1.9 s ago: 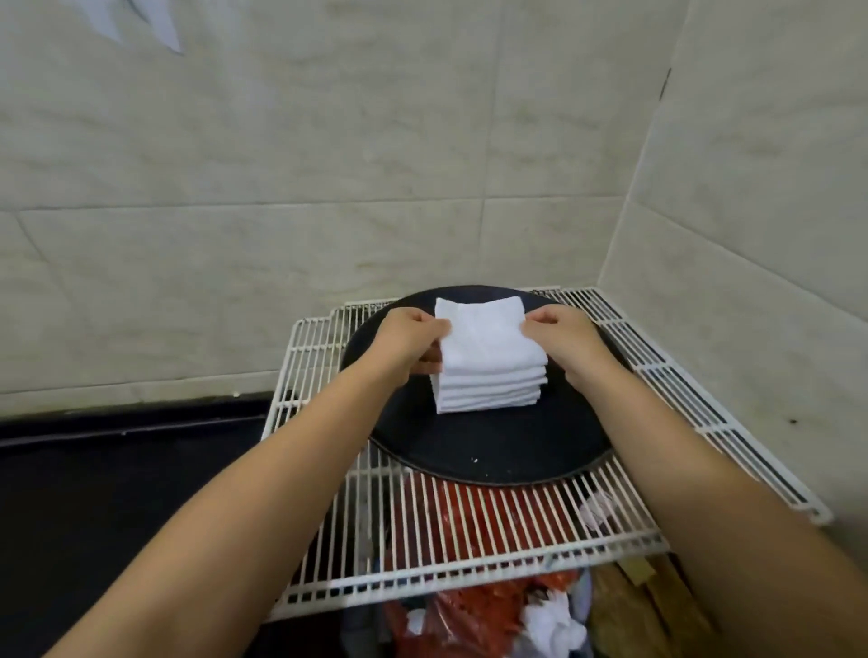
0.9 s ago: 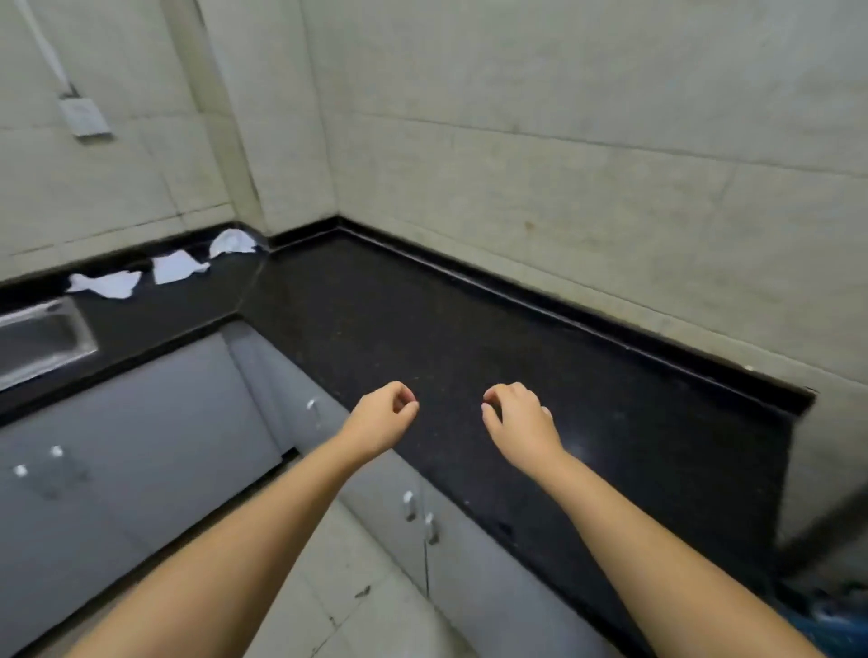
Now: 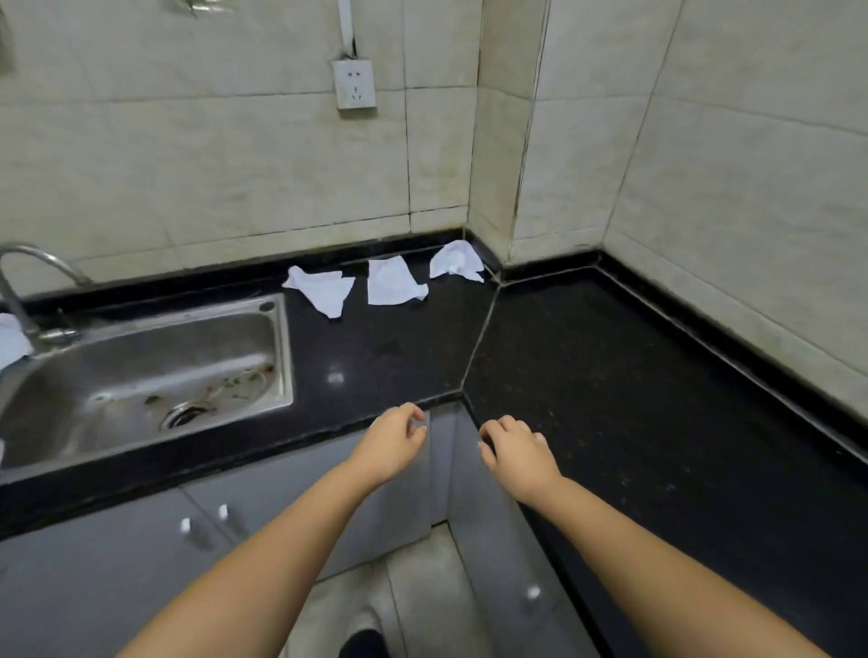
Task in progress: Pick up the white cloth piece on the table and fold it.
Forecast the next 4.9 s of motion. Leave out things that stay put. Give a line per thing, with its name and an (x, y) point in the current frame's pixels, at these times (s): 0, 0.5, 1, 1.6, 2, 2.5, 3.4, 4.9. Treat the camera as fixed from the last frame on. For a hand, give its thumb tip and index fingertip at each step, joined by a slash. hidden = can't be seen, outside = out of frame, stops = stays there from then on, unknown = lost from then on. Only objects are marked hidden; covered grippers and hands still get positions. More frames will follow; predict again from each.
white cloth: (392, 282) (392, 282) (391, 279) (433, 276) (401, 266) (421, 353) (432, 341) (421, 359)
left hand: (421, 427)/(420, 420) (396, 316)/(397, 316) (407, 306)/(403, 296) (399, 249)/(404, 255) (370, 254)/(375, 255) (373, 348)/(367, 352) (398, 329)/(398, 327) (400, 342)/(391, 336)
right hand: (480, 438)/(481, 430) (443, 324)/(446, 324) (419, 301)/(418, 299) (462, 264)/(459, 263) (465, 256)/(461, 255) (471, 352)/(469, 357) (474, 318)/(472, 315) (442, 339)/(443, 338)

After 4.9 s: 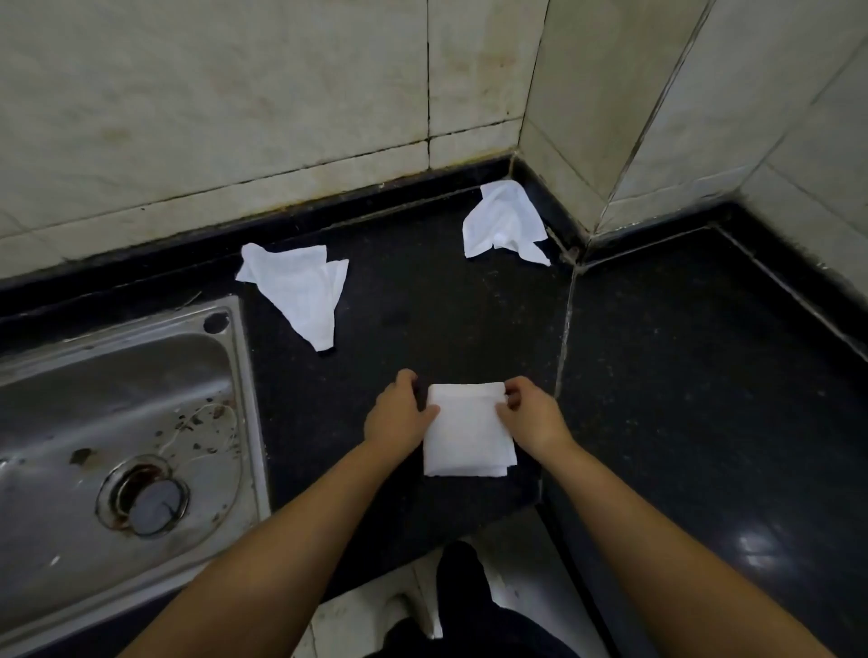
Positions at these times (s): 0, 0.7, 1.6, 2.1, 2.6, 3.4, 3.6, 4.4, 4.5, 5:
white cloth: (468, 429) (467, 430) (462, 436) (475, 408) outside hidden hidden hidden hidden hidden
left hand: (435, 403)/(417, 383) (440, 461)/(440, 444) (433, 409)/(411, 407) (445, 385)/(435, 389) (590, 594)/(615, 604) unknown
right hand: (502, 400)/(501, 390) (504, 440)/(509, 458) (491, 415)/(512, 412) (503, 403)/(503, 401) outside unknown

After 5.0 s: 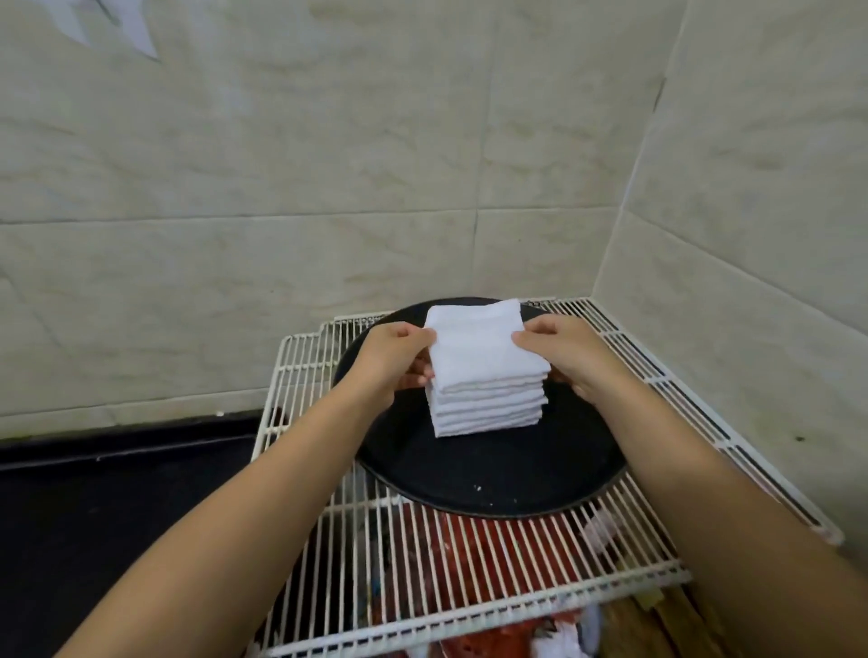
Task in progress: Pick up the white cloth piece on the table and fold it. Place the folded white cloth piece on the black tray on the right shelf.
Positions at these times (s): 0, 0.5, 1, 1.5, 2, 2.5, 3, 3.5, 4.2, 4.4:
white cloth: (483, 343) (414, 389) hidden hidden hidden hidden hidden hidden hidden hidden
left hand: (432, 332)/(432, 345) (48, 478)/(31, 506) unknown
right hand: (513, 336)/(514, 340) (150, 392)/(160, 384) outside unknown

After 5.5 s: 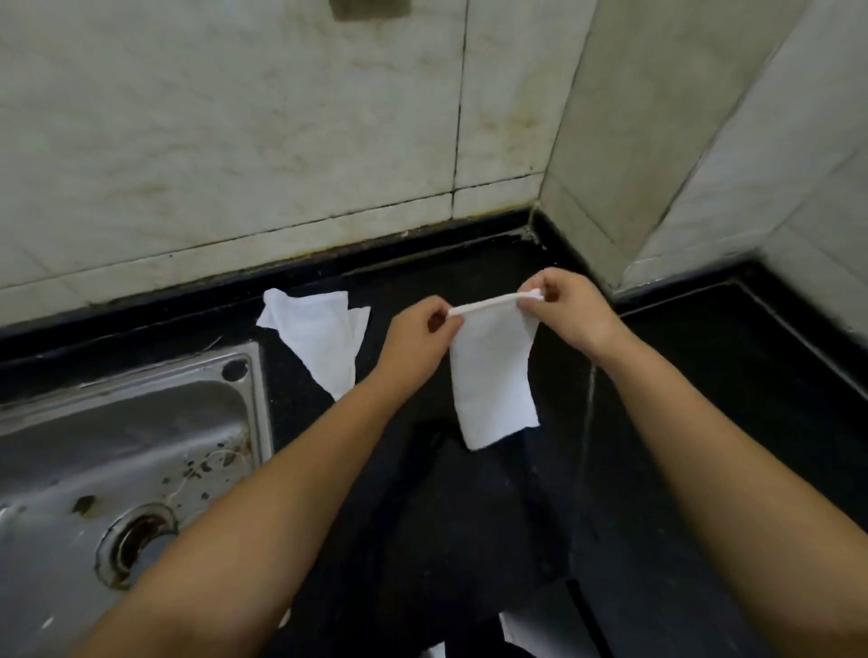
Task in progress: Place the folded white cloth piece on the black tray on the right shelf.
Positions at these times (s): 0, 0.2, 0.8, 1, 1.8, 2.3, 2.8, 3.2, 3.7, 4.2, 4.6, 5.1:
white cloth: (492, 369) (504, 319) (471, 452) (470, 434) (469, 428) (524, 442) outside hidden hidden hidden hidden hidden
left hand: (460, 317)/(457, 329) (473, 300)/(473, 307) (440, 484)/(430, 496) (436, 412)/(430, 426) (440, 413)/(428, 413) (483, 427)/(483, 405) outside unknown
right hand: (518, 297)/(516, 295) (547, 293)/(547, 290) (506, 486)/(504, 486) (496, 409)/(496, 407) (494, 417)/(504, 410) (561, 447)/(555, 433) outside unknown

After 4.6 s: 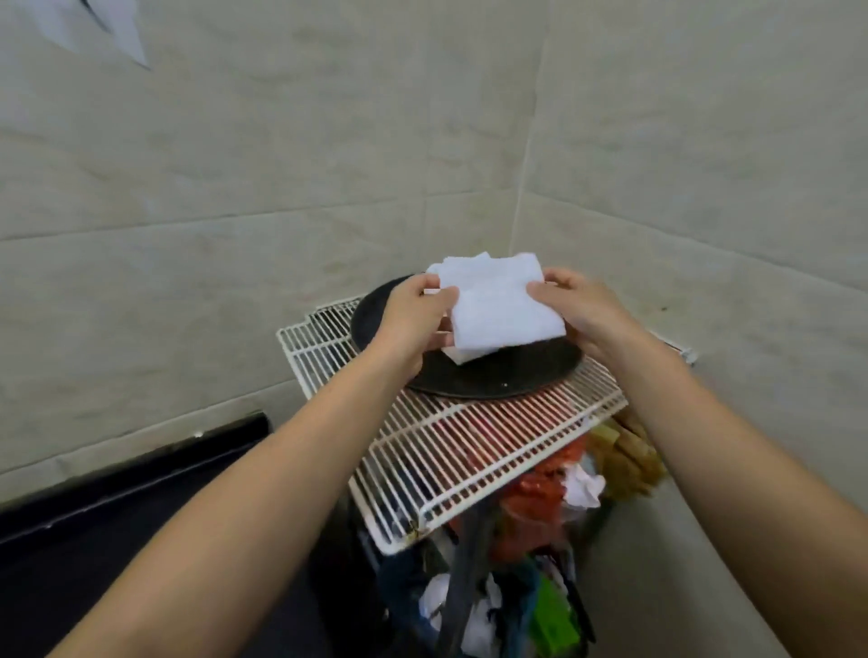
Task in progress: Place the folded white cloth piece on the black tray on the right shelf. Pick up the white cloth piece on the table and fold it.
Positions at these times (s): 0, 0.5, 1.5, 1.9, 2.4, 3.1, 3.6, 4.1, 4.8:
white cloth: (498, 301) (475, 289) hidden hidden hidden hidden hidden hidden hidden
left hand: (453, 293)/(457, 290) (440, 290)/(433, 291) unknown
right hand: (525, 287)/(518, 278) (490, 277)/(490, 273) unknown

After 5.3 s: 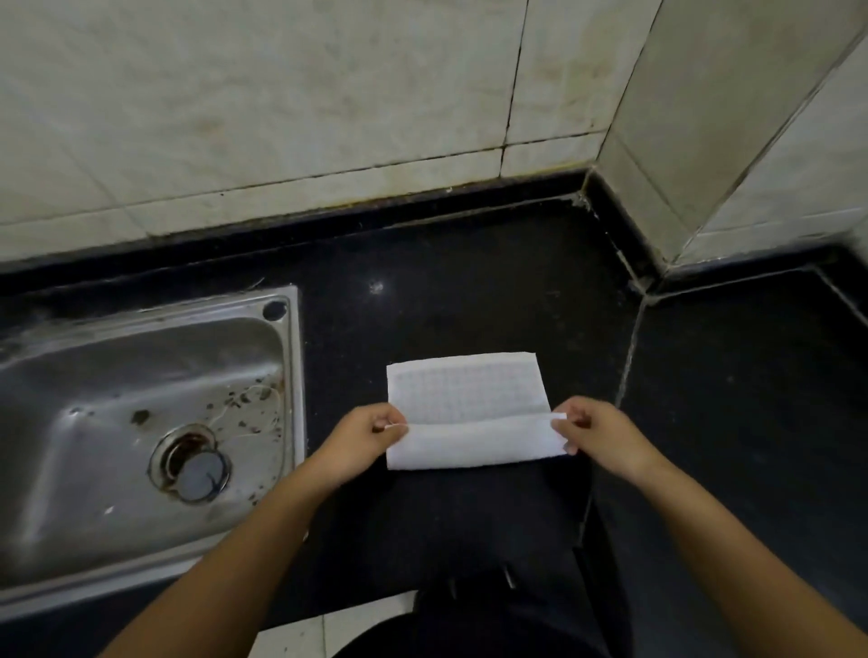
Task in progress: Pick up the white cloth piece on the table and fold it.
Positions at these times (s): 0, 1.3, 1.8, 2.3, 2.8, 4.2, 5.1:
white cloth: (472, 411) (462, 349) (476, 347) (474, 405) (472, 394) (768, 634) hidden
left hand: (405, 426)/(409, 433) (413, 326)/(410, 336) (447, 384)/(448, 385) (441, 414)/(439, 420) (438, 361)/(427, 363) (741, 555)/(755, 569) unknown
right hand: (555, 421)/(553, 428) (457, 286)/(452, 271) (521, 368)/(516, 363) (504, 409)/(499, 404) (500, 359)/(506, 348) outside unknown

